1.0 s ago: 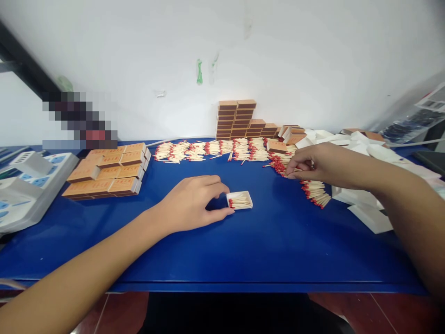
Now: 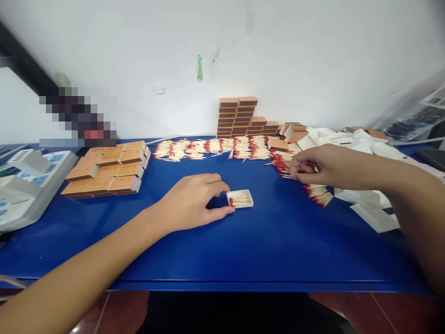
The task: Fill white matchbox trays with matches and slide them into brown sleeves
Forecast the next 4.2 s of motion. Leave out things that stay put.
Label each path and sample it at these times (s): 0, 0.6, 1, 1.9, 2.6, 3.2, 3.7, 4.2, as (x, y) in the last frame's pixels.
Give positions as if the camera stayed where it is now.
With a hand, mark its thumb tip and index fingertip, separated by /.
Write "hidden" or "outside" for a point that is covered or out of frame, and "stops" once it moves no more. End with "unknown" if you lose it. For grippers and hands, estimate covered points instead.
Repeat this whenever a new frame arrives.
red-tipped match: hidden hidden (288, 177) (256, 183) hidden hidden hidden hidden

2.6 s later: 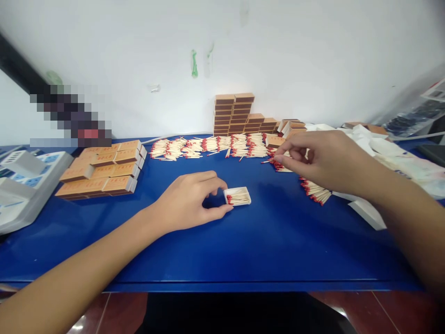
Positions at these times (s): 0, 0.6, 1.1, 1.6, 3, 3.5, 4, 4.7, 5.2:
red-tipped match: hidden (283, 183) (278, 183) (279, 184) (248, 196) hidden hidden hidden hidden
red-tipped match: hidden hidden hidden hidden hidden (289, 178) (280, 178) (268, 178) (240, 194)

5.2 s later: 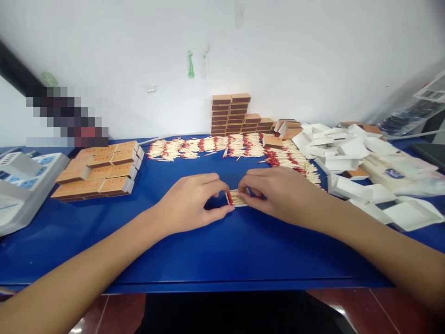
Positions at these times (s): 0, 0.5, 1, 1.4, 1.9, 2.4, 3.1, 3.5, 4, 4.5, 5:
red-tipped match: hidden hidden hidden hidden (282, 175) (283, 175) (280, 176) (252, 182) hidden hidden hidden
left hand: (231, 207)/(228, 197) (232, 212)/(228, 187) (229, 209)/(228, 199) (229, 209)/(228, 200) (227, 208)/(227, 199) (227, 208)/(226, 200) (227, 209)/(226, 199) (229, 208)/(225, 196) (231, 207)/(226, 196) (223, 205)/(219, 194) (223, 206)/(219, 195)
right hand: (245, 193)/(248, 198) (291, 167)/(298, 173) (287, 168)/(292, 173) (286, 170)/(297, 175) (283, 176)/(296, 177) (292, 173)/(298, 176) (281, 176)/(289, 180) (252, 181)/(262, 188) (249, 182)/(257, 187) (282, 171)/(290, 175) (283, 171)/(289, 175)

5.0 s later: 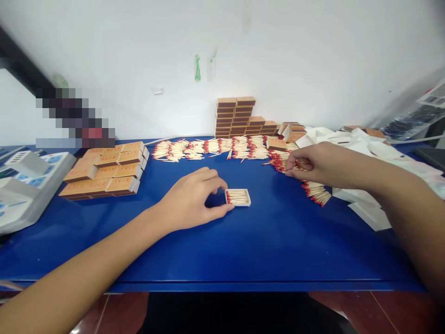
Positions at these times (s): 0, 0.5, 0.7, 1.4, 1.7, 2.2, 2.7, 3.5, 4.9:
red-tipped match: hidden hidden hidden (281, 175) (280, 180) (278, 181) (247, 196) hidden hidden
right hand: (289, 172)/(295, 176) (285, 174)/(295, 178) (287, 173)/(295, 176) (285, 175)/(289, 179) (283, 175)/(290, 179) (276, 183)/(288, 185) (252, 200)/(259, 201) unknown

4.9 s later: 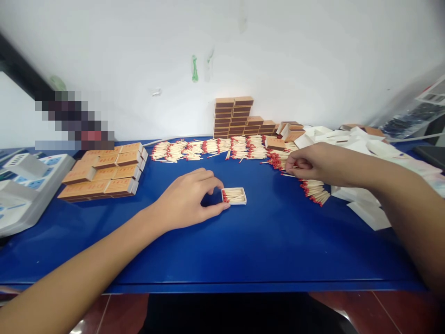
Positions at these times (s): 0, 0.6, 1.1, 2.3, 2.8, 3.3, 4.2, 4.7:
red-tipped match: (287, 175) (286, 175) (266, 178) hidden hidden hidden hidden hidden
right hand: (291, 172)/(301, 174) (286, 175)/(295, 179) (263, 177)/(272, 183) (295, 166)/(301, 167) (290, 172)/(294, 174) (286, 172)/(293, 173) (278, 181)/(288, 183) (284, 176)/(292, 183)

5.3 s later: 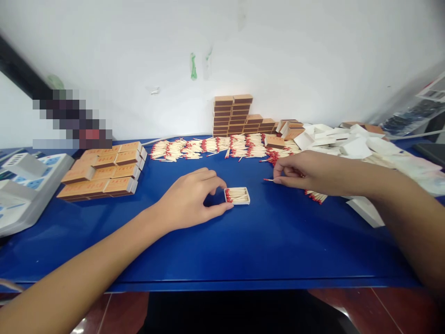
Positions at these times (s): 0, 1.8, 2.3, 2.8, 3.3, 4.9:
red-tipped match: hidden (285, 168) (257, 178) (242, 197) (240, 199) hidden
right hand: (274, 184)/(286, 186) (290, 166)/(295, 170) (258, 181)/(267, 186) (246, 199)/(249, 204) (242, 200)/(247, 205) (245, 200)/(257, 206)

